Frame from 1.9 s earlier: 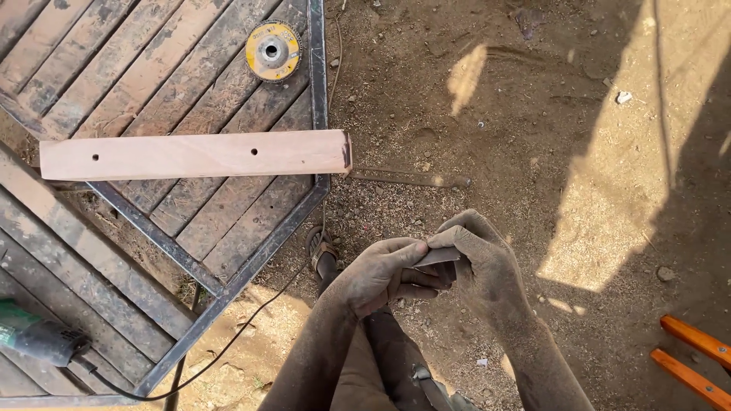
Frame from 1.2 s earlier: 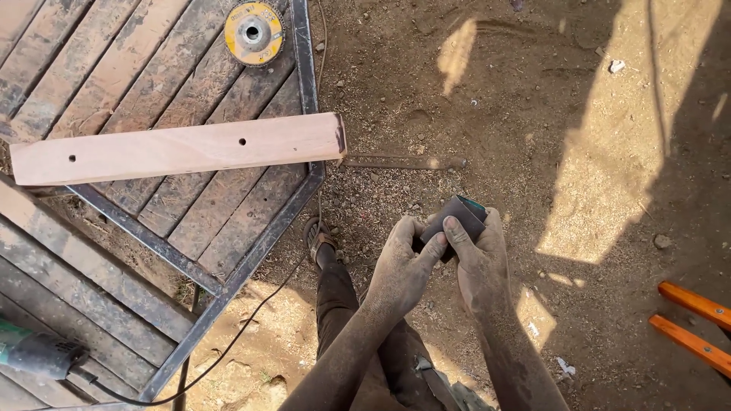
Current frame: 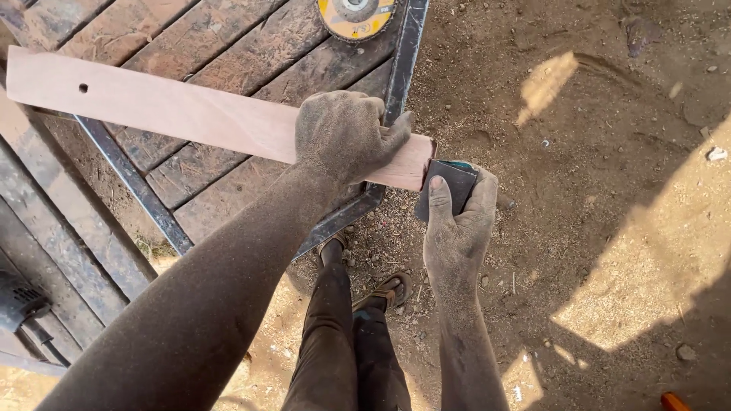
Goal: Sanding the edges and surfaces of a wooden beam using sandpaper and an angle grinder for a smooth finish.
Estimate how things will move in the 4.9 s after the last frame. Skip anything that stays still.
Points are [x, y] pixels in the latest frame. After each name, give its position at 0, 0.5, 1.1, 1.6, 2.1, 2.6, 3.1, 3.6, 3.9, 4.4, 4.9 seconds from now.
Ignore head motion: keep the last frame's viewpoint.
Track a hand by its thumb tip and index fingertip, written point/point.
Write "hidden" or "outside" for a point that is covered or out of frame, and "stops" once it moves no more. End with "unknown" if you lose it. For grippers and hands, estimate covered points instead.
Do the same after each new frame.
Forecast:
folded dark sandpaper: [447, 190] [448, 170] [446, 163] [445, 185] [438, 193] [450, 159] [440, 182] [439, 191] [441, 187] [442, 168] [437, 192]
pale wooden beam with drilled holes: [217, 118] [213, 121] [205, 113] [205, 109] [209, 111] [207, 101] [208, 104] [215, 108] [214, 109] [212, 108] [211, 102]
right hand: [440, 175]/[449, 171] [448, 156]/[459, 148] [442, 156]/[458, 145] [444, 167]/[461, 157] [434, 177]/[452, 172] [445, 154]/[458, 140] [435, 163]/[450, 158] [435, 173]/[446, 164] [434, 171]/[448, 167] [437, 160]/[451, 154] [434, 173]/[449, 169]

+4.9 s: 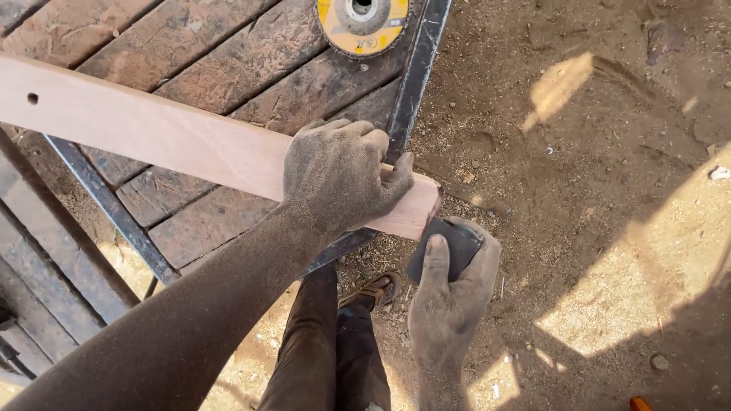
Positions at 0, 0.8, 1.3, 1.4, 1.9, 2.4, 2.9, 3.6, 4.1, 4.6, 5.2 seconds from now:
folded dark sandpaper: [445, 250] [458, 228] [462, 212] [464, 205] [463, 219] [456, 230] [453, 248] [437, 260] [447, 248] [459, 209] [457, 207]
pale wooden beam with drilled holes: [191, 142] [200, 147] [197, 150] [198, 145] [199, 148] [190, 145] [200, 148] [190, 160] [203, 149] [197, 144] [190, 151]
right hand: [445, 231]/[461, 222] [451, 216]/[466, 204] [454, 198]/[464, 186] [456, 199]/[468, 187] [454, 198]/[466, 185] [453, 212]/[461, 198] [448, 237]/[464, 219] [436, 239]/[449, 221] [440, 236]/[453, 222] [455, 203]/[470, 185] [458, 201]/[468, 188]

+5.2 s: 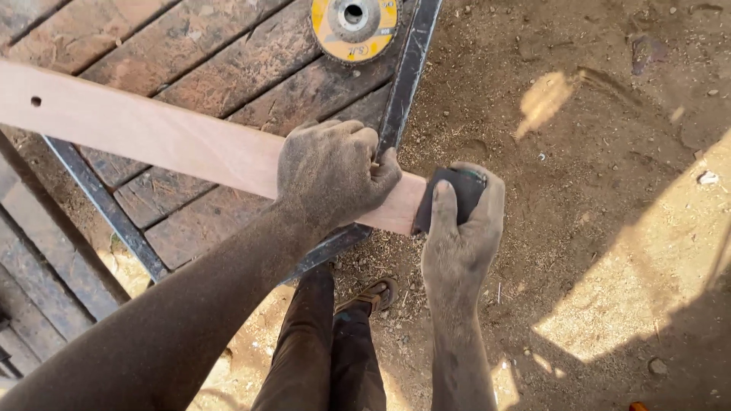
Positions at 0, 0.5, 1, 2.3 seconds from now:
folded dark sandpaper: [450, 200] [435, 249] [406, 335] [420, 258]
pale wooden beam with drilled holes: [187, 145] [184, 147] [192, 159] [220, 135]
left hand: [394, 152]/[369, 164] [391, 151]/[365, 167] [412, 172]/[371, 175] [413, 176]/[373, 181]
right hand: [451, 192]/[462, 180] [441, 229]/[449, 216] [406, 324]/[411, 308] [417, 255]/[435, 248]

